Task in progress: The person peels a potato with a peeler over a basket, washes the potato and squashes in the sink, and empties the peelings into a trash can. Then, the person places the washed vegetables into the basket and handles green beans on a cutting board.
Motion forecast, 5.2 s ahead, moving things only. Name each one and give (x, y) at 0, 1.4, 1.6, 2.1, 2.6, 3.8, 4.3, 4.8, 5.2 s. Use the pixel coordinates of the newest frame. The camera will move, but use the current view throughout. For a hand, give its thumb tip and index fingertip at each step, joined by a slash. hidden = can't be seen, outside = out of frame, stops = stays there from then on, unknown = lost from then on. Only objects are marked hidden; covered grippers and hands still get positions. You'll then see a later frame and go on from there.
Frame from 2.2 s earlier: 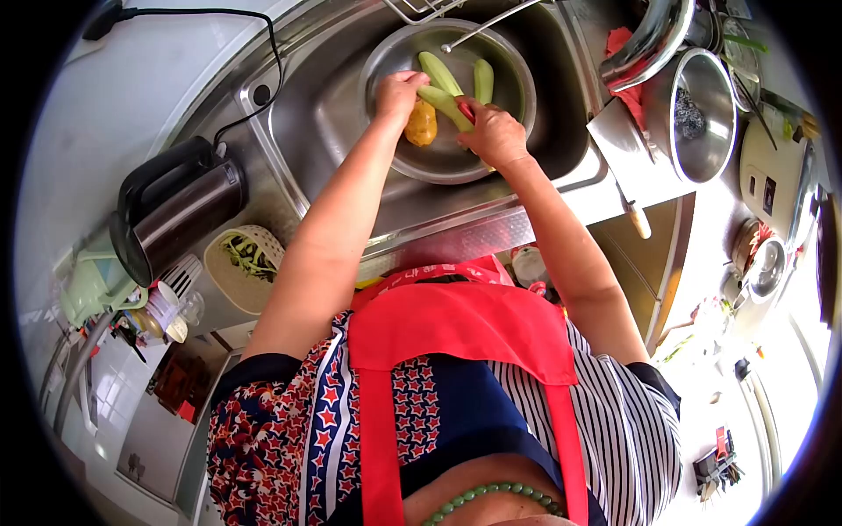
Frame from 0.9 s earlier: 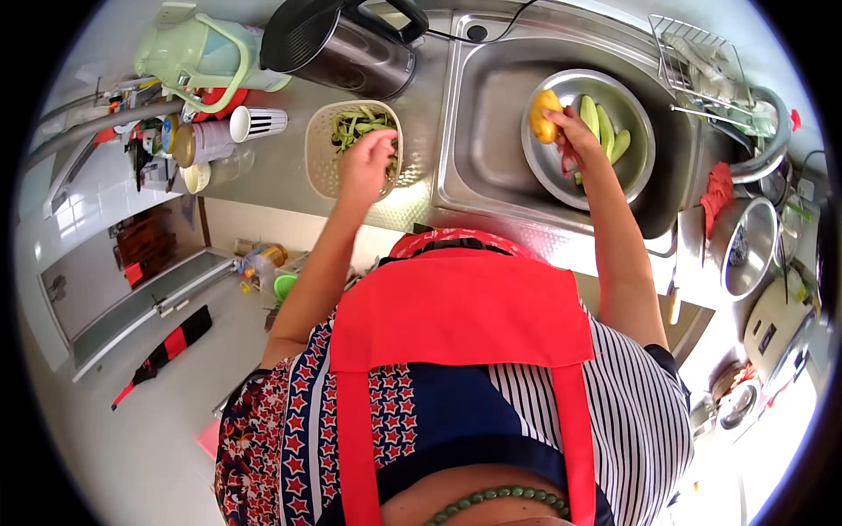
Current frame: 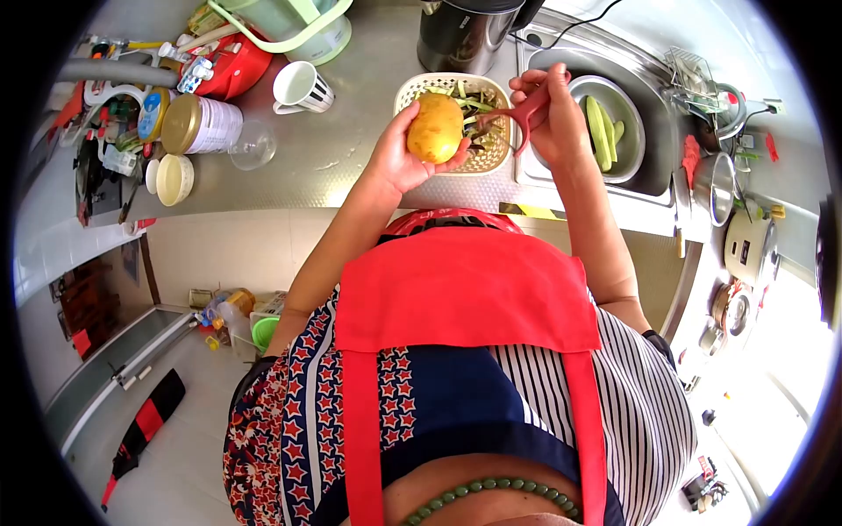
yellow potato: (435, 128) (452, 145) (440, 146) (444, 145) (453, 156) (445, 162) (445, 154) (436, 158) (451, 165)
red vegetable peeler: (522, 112) (490, 96) (476, 108) (485, 115) (481, 119) (478, 125) (501, 98) (467, 136) (477, 126)
left hand: (414, 101)/(451, 108) (421, 111)/(459, 119) (408, 115)/(443, 120) (415, 116)/(450, 123) (429, 122)/(465, 134) (422, 130)/(458, 141) (423, 129)/(457, 135) (417, 135)/(444, 139) (432, 135)/(463, 145)
right hand: (563, 64)/(527, 73) (479, 99)/(481, 96) (463, 124)/(458, 111) (493, 90)/(484, 92) (487, 91)/(482, 94) (480, 102)/(476, 102) (508, 75)/(503, 80) (464, 116)/(460, 121) (482, 96)/(477, 101)

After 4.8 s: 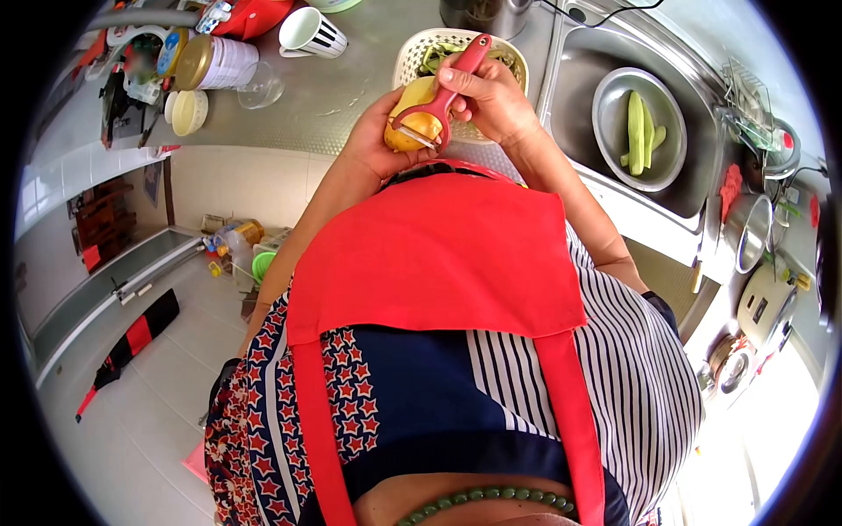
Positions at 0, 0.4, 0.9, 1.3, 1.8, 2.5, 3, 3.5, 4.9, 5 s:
yellow potato: (414, 116) (423, 125) (417, 116) (415, 116) (419, 125) (418, 135) (420, 121) stops
red vegetable peeler: (445, 95) (465, 86) (503, 60) (461, 87) (456, 94) (509, 70) (490, 85) (444, 103) (460, 95) (453, 98)
left hand: (403, 89)/(435, 98) (414, 90)/(449, 106) (394, 82)/(444, 98) (394, 85)/(436, 97) (399, 91)/(443, 106) (395, 97)/(446, 115) (400, 93)/(446, 104) stops
right hand: (443, 71)/(441, 77) (474, 52)/(471, 58) (515, 38)/(514, 41) (466, 55)/(462, 64) (456, 62)/(457, 74) (520, 48)/(515, 56) (500, 57)/(494, 65) (444, 75)/(439, 82) (464, 60)/(460, 66) (451, 69)/(449, 71)

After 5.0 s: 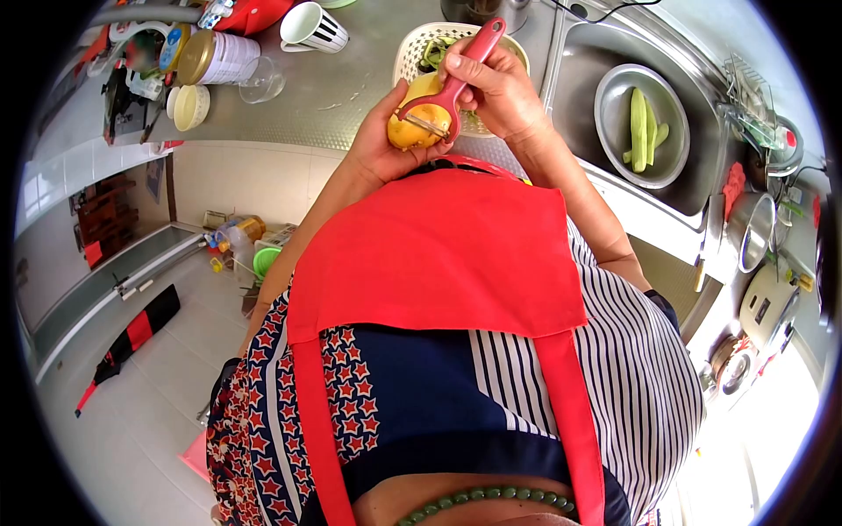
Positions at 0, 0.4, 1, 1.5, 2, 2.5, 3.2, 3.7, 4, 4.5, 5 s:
red vegetable peeler: (451, 87) (454, 88) (458, 84) (516, 46) (442, 87) (446, 87) (502, 50) (441, 93) (455, 83) (503, 54) (491, 57)
right hand: (449, 58)/(447, 61) (453, 57)/(451, 63) (466, 50)/(461, 57) (530, 23)/(521, 29) (434, 61)/(435, 67) (450, 54)/(445, 59) (512, 24)/(508, 28) (437, 64)/(436, 70) (458, 48)/(455, 53) (512, 29)/(509, 34) (501, 28)/(495, 35)

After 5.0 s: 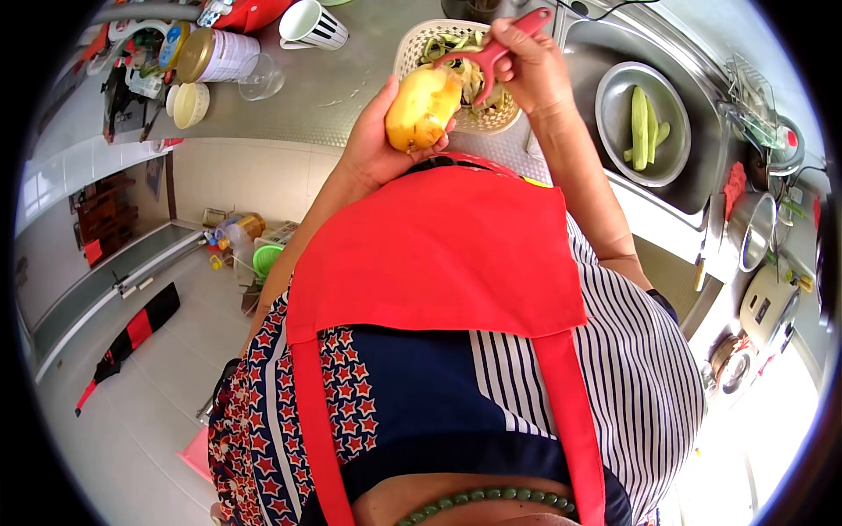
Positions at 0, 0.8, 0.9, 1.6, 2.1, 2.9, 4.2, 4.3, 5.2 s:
red vegetable peeler: (491, 54) (455, 80) (474, 66) (504, 48) (445, 90) (514, 50) (474, 70) (496, 54) (442, 95)
right hand: (501, 24)/(495, 31) (459, 47)/(456, 55) (477, 36)/(473, 44) (514, 23)/(509, 25) (444, 60)/(440, 63) (523, 28)/(519, 30) (478, 39)/(475, 45) (501, 30)/(498, 35) (438, 64)/(436, 68)

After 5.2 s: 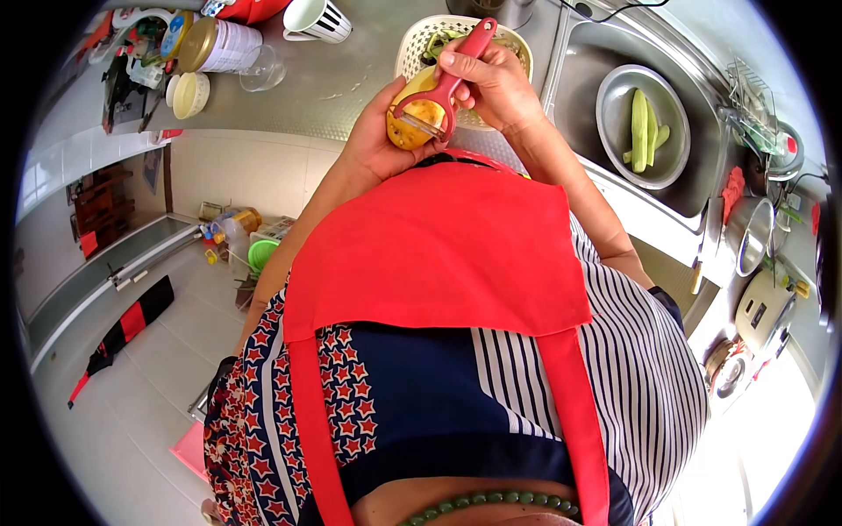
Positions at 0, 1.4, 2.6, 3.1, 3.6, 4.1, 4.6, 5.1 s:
red vegetable peeler: (446, 87) (448, 86) (499, 33) (442, 81) (504, 41) (477, 59) (450, 73) (507, 39)
right hand: (444, 55)/(441, 59) (447, 56)/(442, 61) (503, 8)/(499, 18) (442, 48)/(439, 55) (511, 16)/(507, 22) (482, 28)/(478, 38) (451, 42)/(447, 47) (517, 16)/(513, 20)

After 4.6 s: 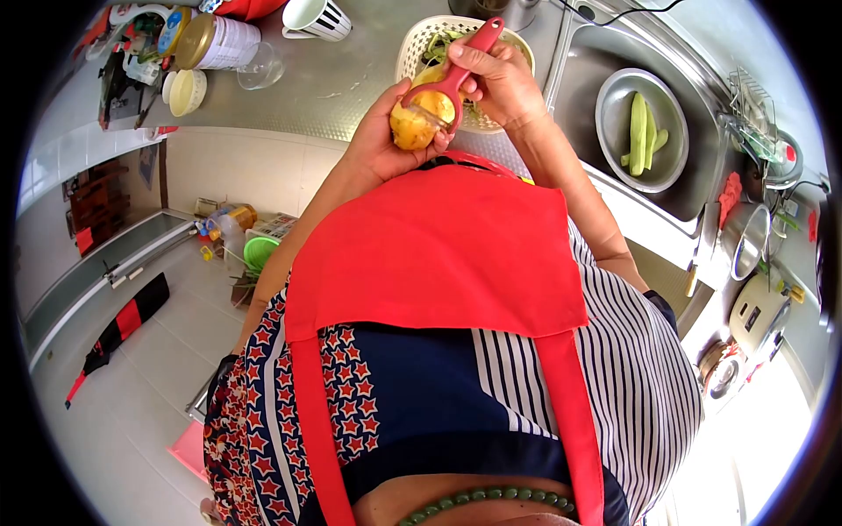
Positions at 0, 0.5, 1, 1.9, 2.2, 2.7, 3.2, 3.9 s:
red vegetable peeler: (454, 79) (511, 43) (465, 77) (517, 42) (519, 46) (444, 89) (472, 65) (517, 52)
right hand: (456, 47)/(452, 52) (522, 20)/(517, 24) (470, 45)/(465, 52) (523, 18)/(522, 22) (525, 28)/(525, 31) (443, 58)/(439, 66) (474, 32)/(470, 40) (512, 34)/(514, 39)

